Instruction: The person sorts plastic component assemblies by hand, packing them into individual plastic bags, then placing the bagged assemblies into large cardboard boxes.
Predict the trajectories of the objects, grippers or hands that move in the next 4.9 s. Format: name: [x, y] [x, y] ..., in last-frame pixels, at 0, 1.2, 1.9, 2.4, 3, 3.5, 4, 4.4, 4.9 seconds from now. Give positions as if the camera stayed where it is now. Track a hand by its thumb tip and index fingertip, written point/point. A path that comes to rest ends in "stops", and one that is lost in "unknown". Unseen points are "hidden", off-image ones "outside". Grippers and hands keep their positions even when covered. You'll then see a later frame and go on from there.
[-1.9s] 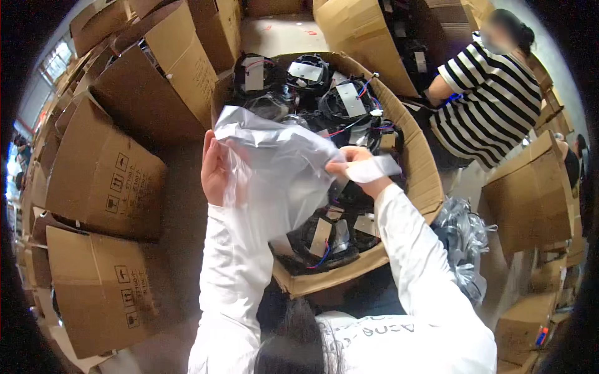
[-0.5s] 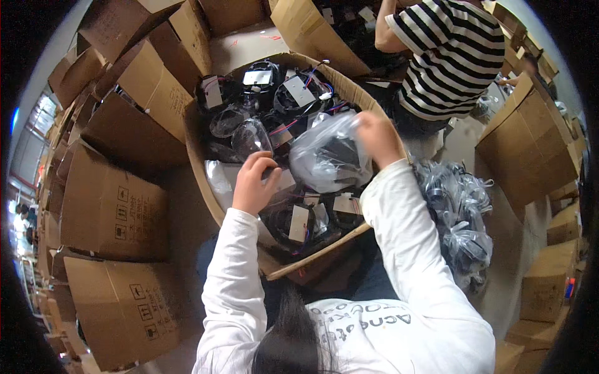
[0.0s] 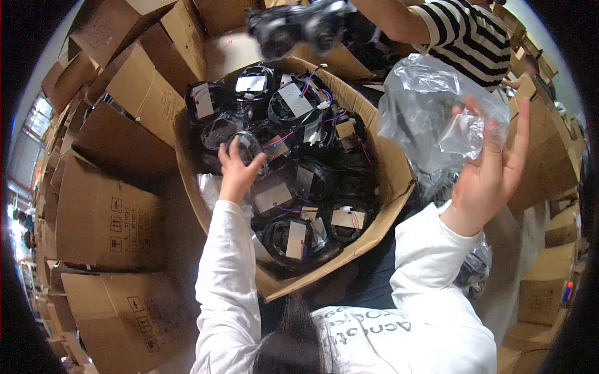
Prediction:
clear plastic bag: [435, 117] [353, 145] [361, 156] [365, 165] [316, 151] [298, 156] [294, 228] [305, 226] [302, 224]
black headlight assembly with clear lens: [247, 152] [247, 151] [255, 159] [279, 181] [319, 240] [280, 165] [297, 241] [307, 233] [303, 231]
black headlight assembly with grey back plate: [273, 197] [280, 197] [294, 186] hidden hidden [275, 196] stops
left hand: [263, 159]/[234, 136] [270, 167]/[242, 136] [253, 190]/[252, 164] [260, 203]/[251, 168] [255, 211]/[303, 177] [238, 194]/[226, 172] [282, 216]/[283, 197] [307, 230]/[303, 229] [294, 230]/[310, 206]
right hand: [490, 125]/[510, 95] [318, 209]/[303, 183] [305, 168]/[305, 177] [319, 158]/[304, 166] [466, 178]/[406, 188] [405, 142]/[408, 84] [315, 222]/[297, 139] [325, 179]/[306, 149] [309, 225]/[303, 210]

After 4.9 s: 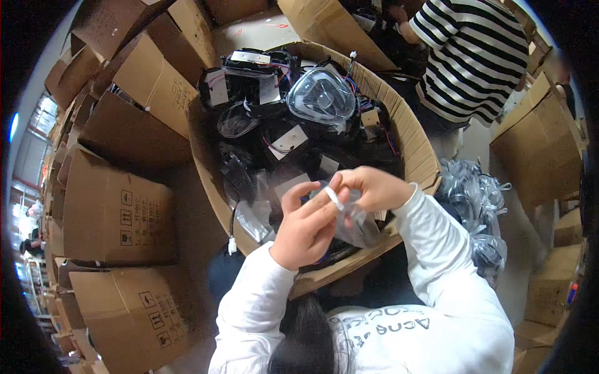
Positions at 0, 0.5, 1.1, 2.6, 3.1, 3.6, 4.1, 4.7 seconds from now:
clear plastic bag: [348, 220] [347, 204] [567, 168] [475, 180] stops
black headlight assembly with clear lens: [346, 227] [345, 209] [569, 162] [476, 179] stops
clear plastic bag: hidden hidden hidden hidden hidden [338, 232] [338, 232] [304, 208]
left hand: [326, 224]/[345, 199] [361, 250]/[345, 243] [351, 229]/[360, 217] [363, 228]/[363, 225] [333, 210]/[334, 204] [270, 193]/[259, 184] [288, 217]/[276, 206] [346, 224]/[346, 221]
right hand: [343, 218]/[335, 203] [353, 160]/[347, 154] [578, 229]/[573, 205] [488, 213]/[496, 208] [477, 173]/[480, 165] [391, 373]/[358, 369] [423, 373]/outside [366, 153]/[371, 159]

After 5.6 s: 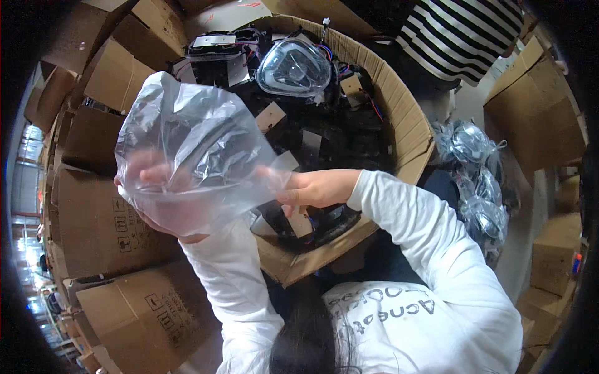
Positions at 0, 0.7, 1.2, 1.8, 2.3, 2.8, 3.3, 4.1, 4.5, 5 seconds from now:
clear plastic bag: [197, 154] [277, 145] [307, 131] [304, 164] [309, 177] [304, 173] [323, 138] [293, 109] [347, 116] [310, 195]
black headlight assembly with clear lens: [217, 158] [217, 158] [217, 158] [217, 156] [216, 158] [215, 158] [275, 192] [312, 167] [314, 278] [340, 292]
left hand: [128, 185]/[129, 177] [310, 174]/[298, 165] [245, 157]/[242, 160] [230, 151]/[200, 141] [225, 161]/[200, 142] [225, 160]/[194, 145] [231, 213]/[224, 139] [267, 190]/[282, 156] [250, 269]/[345, 221] [282, 284]/[362, 207]
right hand: [274, 204]/[262, 188] [294, 164]/[302, 172] [348, 110]/[343, 101] [301, 164]/[281, 139] [305, 211]/[296, 170] [309, 202]/[291, 176] [324, 151]/[309, 125] [323, 121]/[310, 117] [348, 103]/[343, 77] [335, 146]/[329, 129]

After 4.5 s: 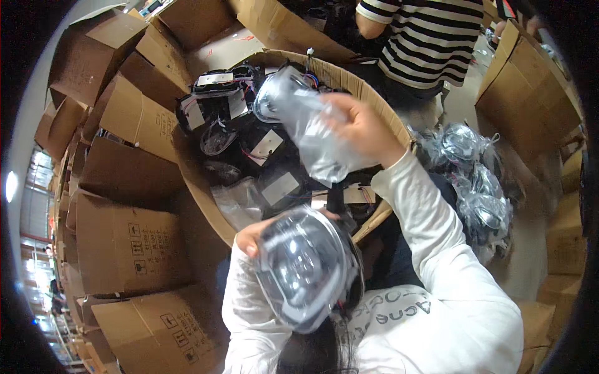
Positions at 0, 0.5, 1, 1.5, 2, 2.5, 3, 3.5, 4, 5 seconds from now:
clear plastic bag: [318, 131] [292, 189] [284, 183] [320, 148] [302, 148] [317, 176] [329, 204] [336, 186] [331, 213] [389, 137]
black headlight assembly with clear lens: [307, 266] [326, 278] [325, 218] [334, 207] [292, 163] [313, 178] [326, 199] [334, 189] [327, 214] [398, 135]
left hand: [251, 255]/[328, 215] [276, 263]/[344, 204] [275, 217]/[311, 189] [281, 210]/[305, 196] [262, 175]/[271, 167] [304, 206]/[318, 183] [320, 228]/[331, 223] [348, 255]/[359, 240] [327, 226]/[320, 210] [355, 244]/[375, 234]
right hand: [322, 121]/[317, 101] [310, 155]/[306, 143] [314, 181]/[296, 165] [358, 126]/[334, 106] [409, 145]/[370, 112] [333, 159]/[322, 107] [336, 223]/[283, 173] [326, 150]/[334, 147] [316, 221]/[296, 209] [450, 81]/[452, 78]

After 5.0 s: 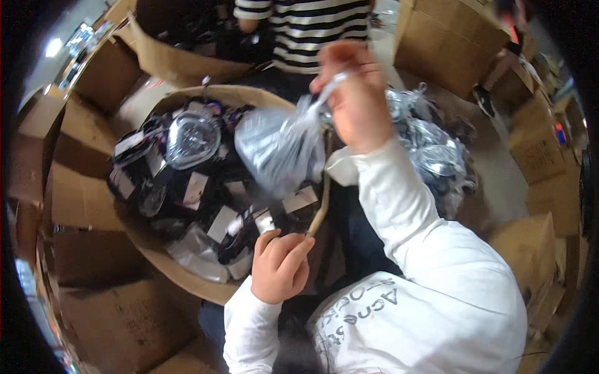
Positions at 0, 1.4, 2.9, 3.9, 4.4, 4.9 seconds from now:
clear plastic bag: [197, 251] [197, 252] [210, 200] [228, 205] [230, 215] [229, 212]
flat bundle of translucent plastic bags: [197, 252] [200, 255] [214, 203] [238, 210] [244, 218] [246, 221]
left hand: [301, 255]/[313, 242] [202, 235]/[189, 230] [210, 219]/[207, 219] [221, 223]/[219, 222] [223, 223]/[219, 222] [227, 220]/[222, 219]
right hand: [326, 61]/[328, 57] [237, 185]/[241, 179] [232, 212]/[231, 206] [237, 160]/[222, 185] [242, 155]/[239, 206] [233, 208]/[230, 206]

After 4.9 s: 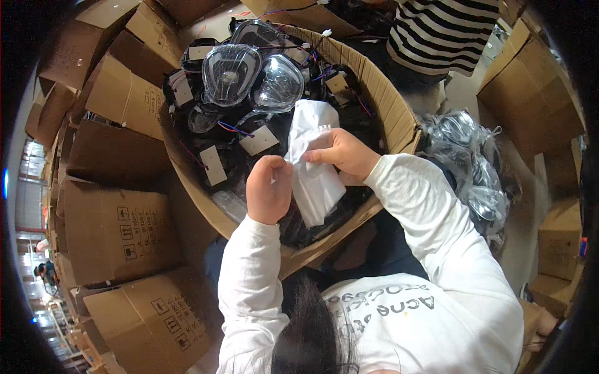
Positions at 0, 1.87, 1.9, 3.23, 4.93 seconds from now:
clear plastic bag: [314, 161] [310, 158] [310, 158] [354, 98] [352, 108]
flat bundle of translucent plastic bags: [316, 178] [298, 246] stops
left hand: [289, 168]/[284, 165] [307, 175]/[290, 167] [304, 172]/[281, 162] [186, 278]/[206, 265] unknown
right hand: [304, 159]/[299, 156] [309, 175]/[320, 177] [309, 180]/[322, 182] [352, 107]/[362, 66] [313, 145]/[314, 107]

